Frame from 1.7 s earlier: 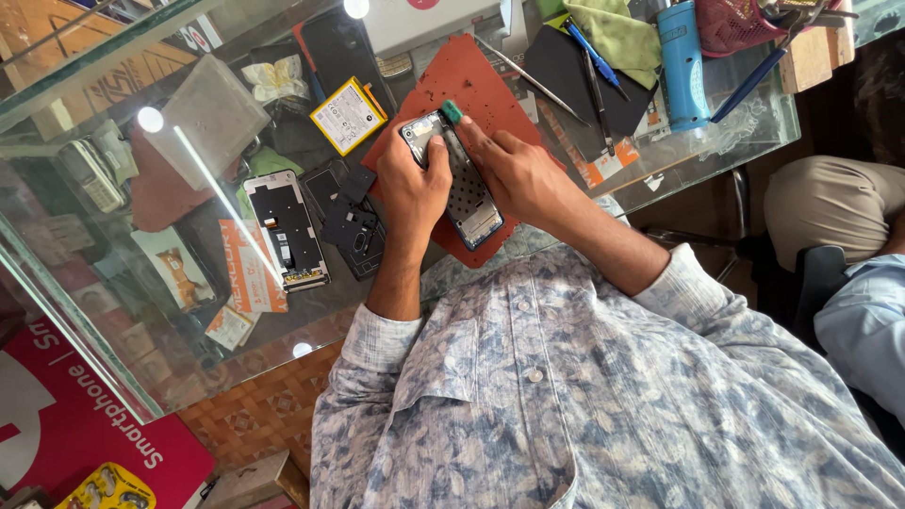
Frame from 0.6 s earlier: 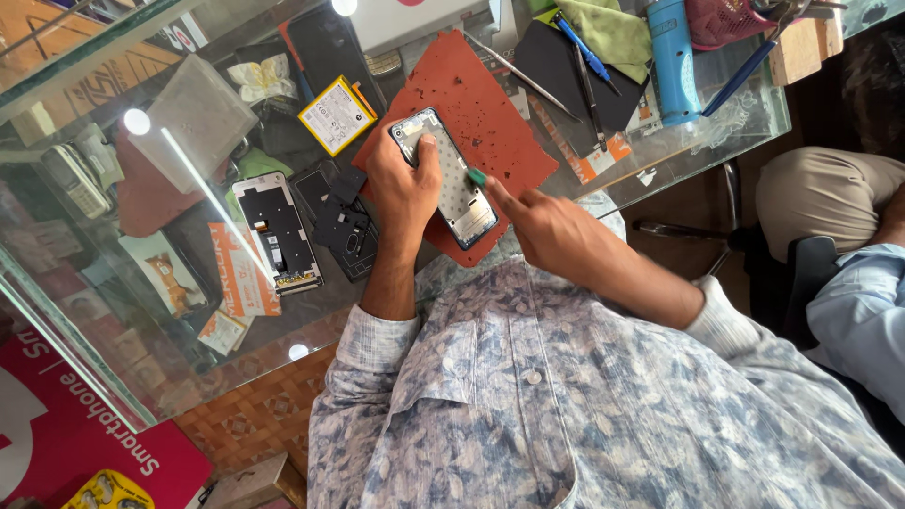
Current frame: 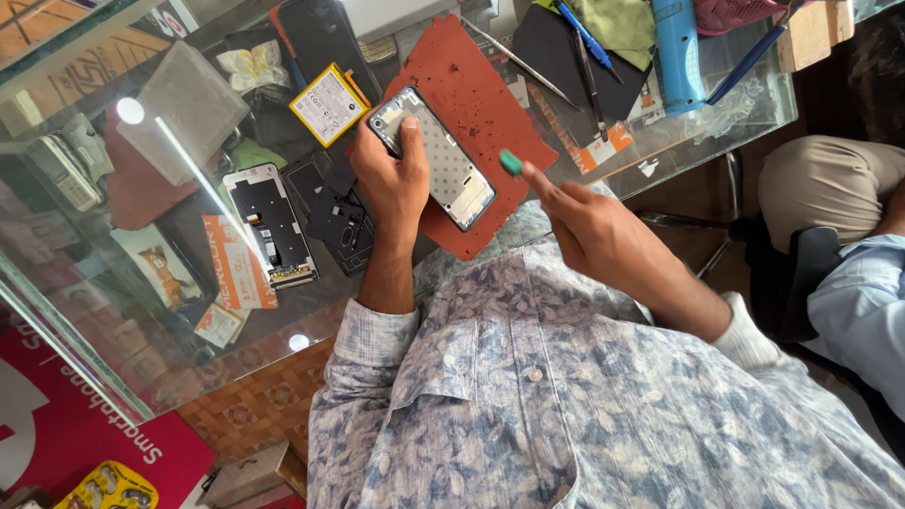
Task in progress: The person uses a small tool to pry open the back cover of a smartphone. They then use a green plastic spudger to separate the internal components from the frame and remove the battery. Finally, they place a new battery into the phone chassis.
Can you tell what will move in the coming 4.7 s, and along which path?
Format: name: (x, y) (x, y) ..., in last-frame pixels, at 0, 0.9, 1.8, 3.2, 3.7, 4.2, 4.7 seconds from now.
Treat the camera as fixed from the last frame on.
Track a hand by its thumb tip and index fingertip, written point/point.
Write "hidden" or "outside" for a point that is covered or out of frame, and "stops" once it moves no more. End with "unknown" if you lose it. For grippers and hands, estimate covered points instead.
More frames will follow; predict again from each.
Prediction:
blue-edged smartphone chassis: (434, 158) (427, 149) (431, 178) stops
green toothbrush: (549, 191) (537, 175) (510, 156) (577, 141) (567, 139) stops
blue pen: (585, 37) (585, 37) (585, 37) (585, 37) (585, 37) (599, 18) (609, 14)
left hand: (410, 120)/(398, 112) (404, 138)/(377, 116) (431, 174)/(400, 146) stops
right hand: (556, 223)/(530, 167) (536, 205)/(519, 150) (517, 182)/(495, 127) (580, 170)/(559, 116) (556, 41)/(558, 30) (603, 46)/(612, 35) (615, 47)/(622, 35)

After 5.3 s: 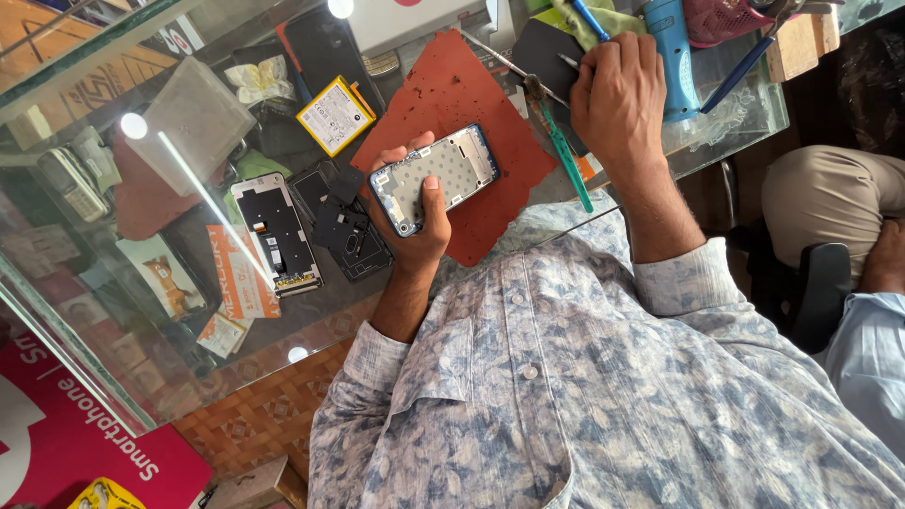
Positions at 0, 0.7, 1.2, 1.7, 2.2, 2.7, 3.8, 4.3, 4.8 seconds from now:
blue-edged smartphone chassis: (434, 180) (430, 181) (431, 181) (451, 181) (452, 171) (450, 171) (452, 169) (432, 172) (424, 186)
black metal tweezers: (573, 64) (518, 91) (503, 109) (487, 126) (460, 121) (457, 121) (533, 197) (532, 169) (520, 180)
left hand: (434, 180)/(402, 150) (415, 173)/(383, 143) (411, 173)/(381, 143) (433, 153)/(403, 136) (436, 137)/(420, 121) (437, 138)/(420, 122) (437, 137)/(420, 121) (419, 168)/(378, 152) (440, 189)/(361, 163)
right hand: (590, 74)/(595, 66) (536, 111)/(520, 85) (521, 157)/(498, 111) (484, 140)/(470, 121) (453, 133)/(444, 117) (452, 137)/(438, 118) (547, 207)/(536, 197) (531, 183)/(519, 171) (515, 178)/(503, 161)

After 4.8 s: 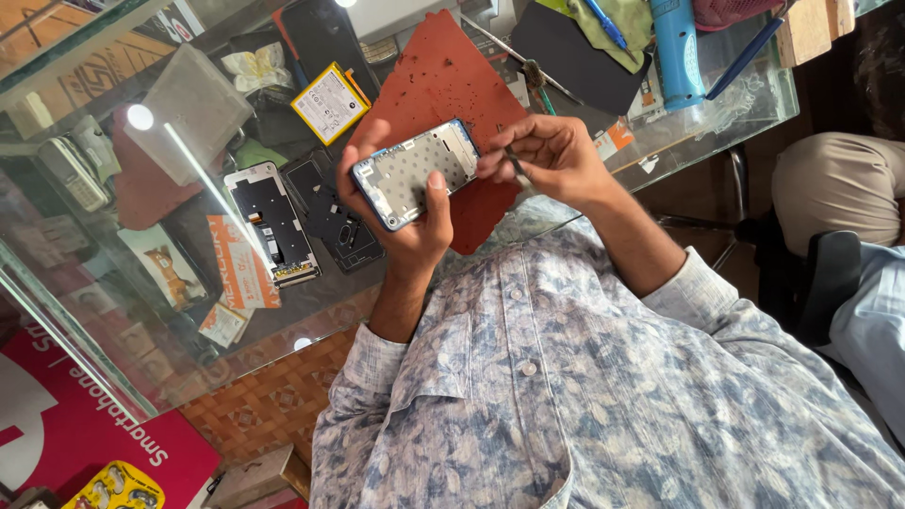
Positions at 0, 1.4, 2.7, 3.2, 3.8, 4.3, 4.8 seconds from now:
blue-edged smartphone chassis: (416, 174) (427, 177) (425, 173) (427, 174) (424, 176) (428, 178) (456, 194)
black metal tweezers: (515, 167) (516, 160) (516, 176) (521, 185) (510, 159) (534, 178) (539, 189)
left hand: (432, 177)/(350, 152) (475, 192)/(396, 155) (474, 187)/(395, 153) (475, 184)/(395, 156) (471, 189)/(394, 156) (474, 188)/(397, 158) (496, 216)/(444, 196)
right hand: (510, 165)/(497, 147) (492, 146)/(483, 130) (503, 169)/(503, 162) (508, 176)/(510, 169) (483, 150)/(480, 136) (502, 167)/(507, 162) (516, 188)/(525, 192)

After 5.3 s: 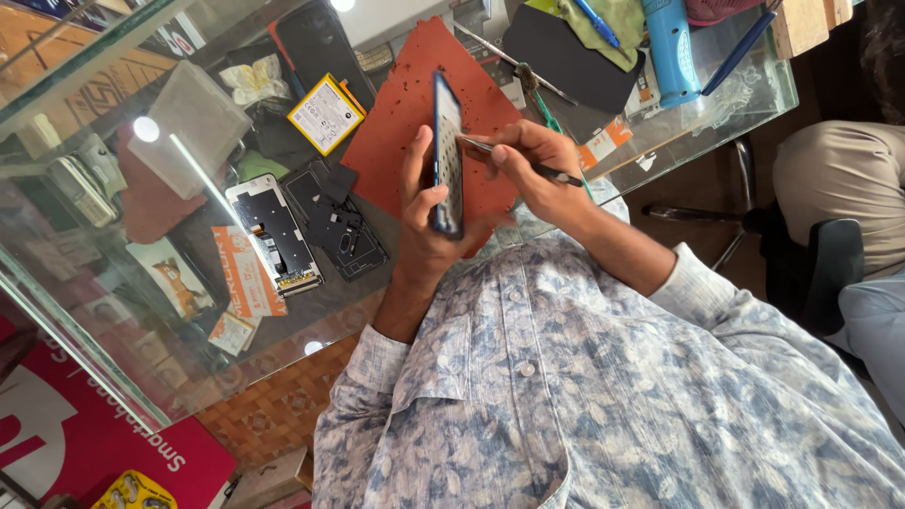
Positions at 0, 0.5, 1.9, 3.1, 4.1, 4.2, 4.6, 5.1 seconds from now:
blue-edged smartphone chassis: (447, 153) (433, 168) (436, 164) stops
black metal tweezers: (526, 163) (495, 153) (477, 134) (470, 128) (537, 232) (535, 230) (498, 182) (456, 139)
left hand: (509, 225)/(442, 187) (456, 159)/(377, 109) (442, 173)/(380, 100) (445, 170)/(384, 100) (443, 169)/(384, 108) (443, 169)/(382, 110) (442, 167)/(377, 109) (441, 167)/(379, 103)
right hand: (500, 146)/(493, 157) (462, 132)/(465, 138) (449, 126)/(461, 126) (443, 114)/(456, 113) (509, 222)/(515, 221) (510, 224)/(517, 223) (472, 168)/(477, 164) (424, 130)/(417, 114)

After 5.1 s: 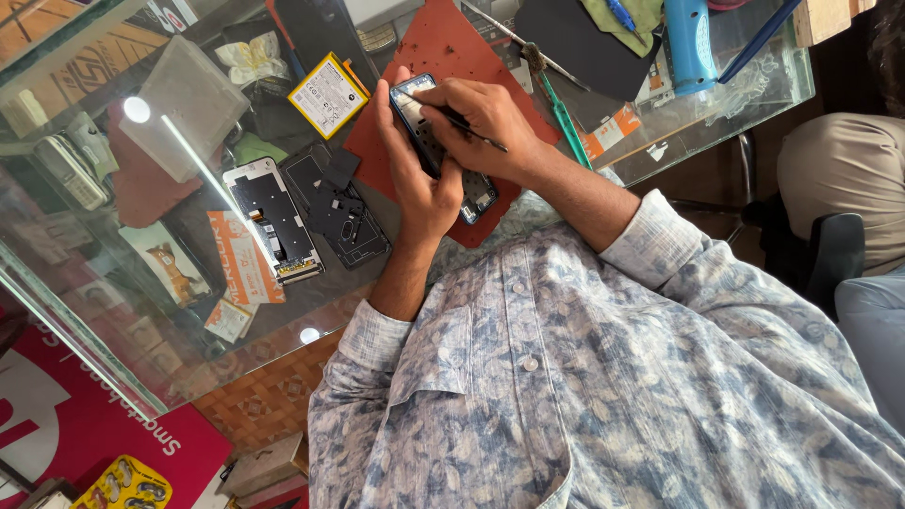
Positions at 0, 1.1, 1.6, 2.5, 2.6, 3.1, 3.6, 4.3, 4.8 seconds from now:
blue-edged smartphone chassis: (444, 148) (415, 146) (407, 186) (413, 195) (410, 192) (406, 186) (404, 173) (414, 162) (400, 173)
green toothbrush: (559, 109) (559, 109) (559, 109) (559, 109) (559, 109) (559, 109) (559, 109) (569, 107) (497, 207)
black metal tweezers: (462, 126) (562, 195) (516, 184) (507, 184) (507, 187) (515, 184) (519, 186) (468, 142) (468, 142)
left hand: (446, 155)/(383, 85) (435, 158)/(358, 115) (442, 177)/(380, 135) (444, 180)/(390, 144) (443, 179)/(391, 142) (435, 180)/(382, 138) (430, 170)/(387, 133) (413, 154)/(371, 138) (418, 172)/(359, 174)
right hand: (429, 115)/(422, 98) (531, 184)/(535, 185) (486, 172)/(488, 166) (484, 179)/(488, 173) (486, 183)/(489, 178) (486, 169)/(484, 152) (497, 160)/(486, 146) (577, 128)/(581, 88) (517, 204)/(483, 164)

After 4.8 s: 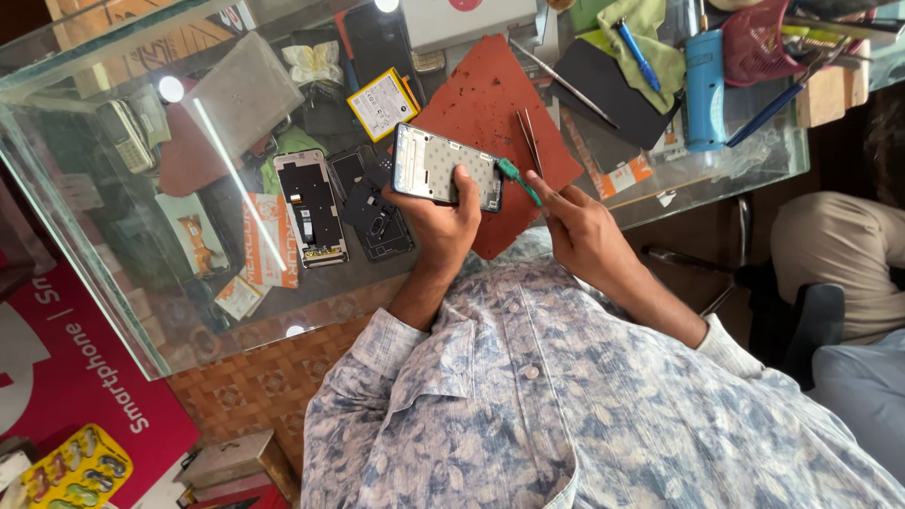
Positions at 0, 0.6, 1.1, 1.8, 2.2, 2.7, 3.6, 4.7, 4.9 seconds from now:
blue-edged smartphone chassis: (447, 168) (447, 168) (474, 164) (473, 163) (472, 164) (473, 161) (440, 144) (471, 179) (470, 177)
green toothbrush: (543, 206) (533, 212) (529, 149) (537, 149) (493, 134) (561, 225) (555, 150) (498, 148) (508, 154)
left hand: (464, 170)/(410, 163) (465, 171)/(412, 157) (482, 162)/(451, 136) (479, 158)/(453, 142) (479, 156)/(454, 144) (480, 155)/(453, 149) (457, 163)/(431, 136) (466, 142)/(457, 130) (465, 142)/(454, 127)
right hand: (551, 213)/(528, 170) (539, 237)/(519, 184) (533, 174)/(509, 125) (549, 188)/(522, 126) (495, 162)/(474, 109) (579, 242)/(536, 196) (561, 182)/(541, 120) (504, 168)/(483, 118) (508, 174)/(492, 125)

